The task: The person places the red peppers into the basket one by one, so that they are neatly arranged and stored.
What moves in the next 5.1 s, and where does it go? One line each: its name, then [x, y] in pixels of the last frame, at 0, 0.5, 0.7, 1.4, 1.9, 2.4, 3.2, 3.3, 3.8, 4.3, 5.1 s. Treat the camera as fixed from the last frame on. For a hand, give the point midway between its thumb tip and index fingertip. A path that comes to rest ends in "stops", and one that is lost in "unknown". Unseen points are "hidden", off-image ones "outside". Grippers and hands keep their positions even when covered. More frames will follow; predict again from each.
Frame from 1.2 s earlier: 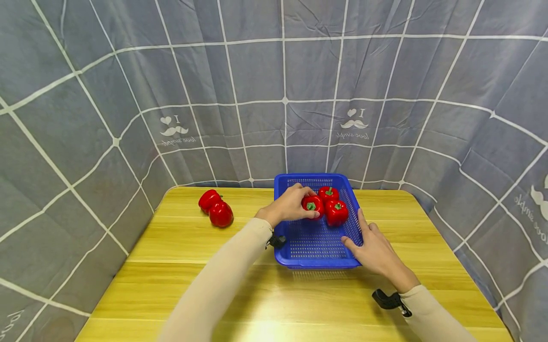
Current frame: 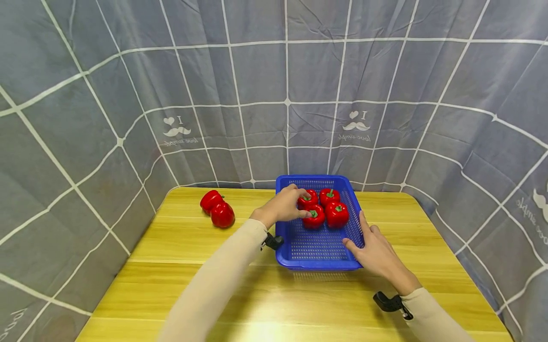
red bell pepper: [223, 216] [223, 216] [223, 215] [224, 214] [223, 217] [223, 217] [227, 215] [228, 214] [234, 211] [252, 203] [292, 204]
left hand: [307, 207] [277, 198] [261, 198] [230, 211] [225, 219] [224, 219] [229, 213] [230, 212] [235, 210] [253, 201] [292, 203]

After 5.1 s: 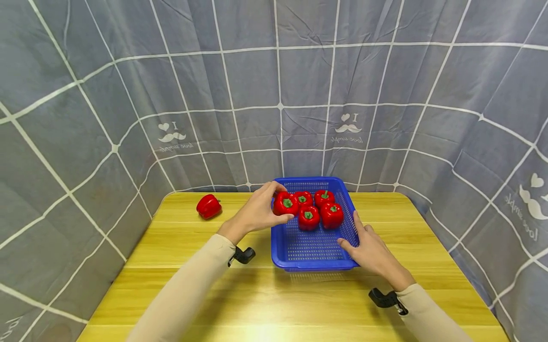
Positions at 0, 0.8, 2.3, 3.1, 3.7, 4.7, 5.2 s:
red bell pepper: [286, 205] [325, 223] [334, 233] stops
red bell pepper: [209, 206] [209, 206] [209, 206] [209, 206] [208, 206] [225, 201] [255, 202]
left hand: [287, 205] [326, 222] [311, 215] [229, 199] [211, 203] [226, 200] [252, 200]

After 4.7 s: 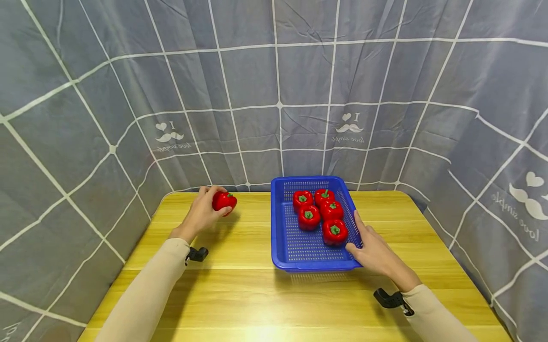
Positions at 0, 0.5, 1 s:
red bell pepper: [223, 201] [255, 201] [289, 211]
left hand: [225, 200] [252, 200] [288, 209]

